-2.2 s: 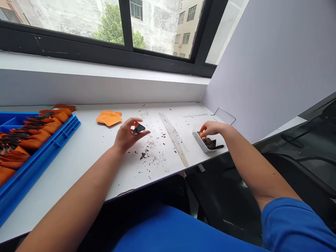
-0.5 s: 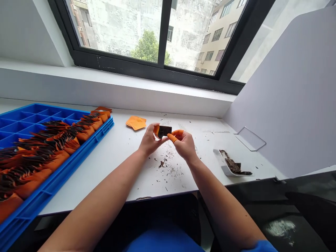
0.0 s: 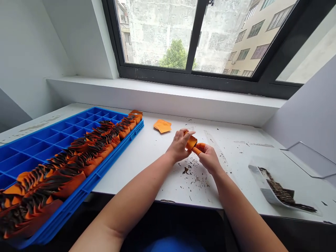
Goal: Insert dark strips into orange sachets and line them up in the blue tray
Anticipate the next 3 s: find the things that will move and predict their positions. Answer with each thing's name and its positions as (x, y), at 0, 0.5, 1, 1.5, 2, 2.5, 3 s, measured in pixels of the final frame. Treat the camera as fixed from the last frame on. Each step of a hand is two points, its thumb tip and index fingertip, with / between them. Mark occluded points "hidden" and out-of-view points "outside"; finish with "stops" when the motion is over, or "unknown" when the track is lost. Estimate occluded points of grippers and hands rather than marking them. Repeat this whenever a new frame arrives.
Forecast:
orange sachet: (191, 143) (190, 145) (185, 142) (191, 143) (192, 142) (205, 143) (199, 144)
dark strip: (195, 145) (193, 146) (188, 142) hidden hidden hidden hidden
left hand: (189, 148)/(196, 133) (190, 154)/(190, 138) (195, 153)/(183, 139) (195, 149)/(193, 144) (193, 142)/(193, 140) (205, 141)/(201, 141) (198, 140)/(193, 144)
right hand: (191, 147)/(194, 149) (192, 149)/(192, 150) (189, 150)/(190, 143) (201, 147)/(199, 144) (198, 144)/(201, 141) (202, 143)/(203, 144) (199, 146)/(199, 145)

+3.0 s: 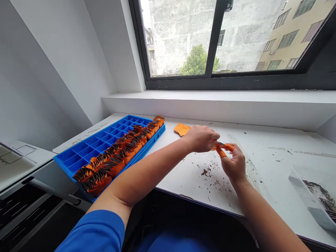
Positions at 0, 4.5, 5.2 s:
left hand: (216, 141)/(211, 145) (149, 130)/(143, 133) (148, 124)/(144, 129)
right hand: (218, 148)/(219, 147) (210, 153)/(207, 147) (216, 148)/(217, 141)

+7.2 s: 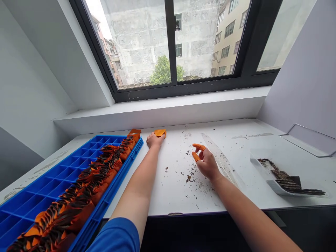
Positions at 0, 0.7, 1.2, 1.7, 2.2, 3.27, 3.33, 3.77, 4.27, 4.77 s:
orange sachet: (160, 132) (159, 131) (161, 132) (162, 133) (163, 132) (162, 130) (163, 130) (154, 130) (171, 132) (195, 136)
left hand: (164, 135)/(157, 132) (163, 133)/(154, 130) (167, 135)/(157, 131) (162, 131)/(157, 130) (168, 134)/(158, 130) (167, 131)/(160, 128) (167, 130)/(161, 128) (152, 125)/(152, 130) unknown
right hand: (193, 152)/(193, 146) (192, 153)/(192, 147) (192, 153)/(192, 146) (191, 153)/(192, 146) (192, 152)/(192, 145) (192, 152)/(192, 146) (192, 152)/(192, 146) (191, 153)/(191, 147) (193, 152)/(193, 144) (202, 147)/(204, 141)

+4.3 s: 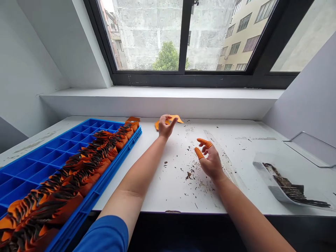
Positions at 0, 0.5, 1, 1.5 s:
orange sachet: (174, 125) (201, 131) (207, 137) (205, 139)
right hand: (196, 148)/(197, 140) (208, 145)/(211, 138) (209, 142)/(209, 141) (208, 141)/(210, 143)

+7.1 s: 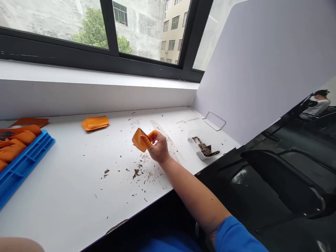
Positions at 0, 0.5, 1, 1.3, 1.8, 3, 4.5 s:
orange sachet: (141, 140) (143, 139) (147, 141) (147, 144) (145, 133) (147, 131) (146, 135)
right hand: (142, 135)/(150, 141) (142, 136)/(150, 140) (142, 139)/(154, 143) (147, 139)/(159, 143) (148, 133)/(149, 131) (153, 129)/(152, 135) (145, 140)/(147, 128)

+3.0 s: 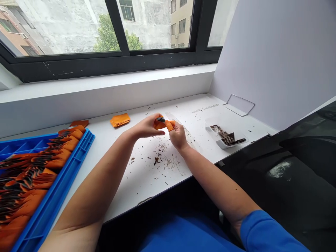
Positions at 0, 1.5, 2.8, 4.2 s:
orange sachet: (160, 123) (159, 127) (158, 131) (155, 132)
left hand: (164, 134)/(162, 124) (161, 135)/(166, 115) (159, 123)/(158, 118) (157, 122)/(155, 119)
right hand: (165, 120)/(165, 127) (159, 131)/(160, 121) (157, 132)/(161, 131) (155, 132)/(159, 129)

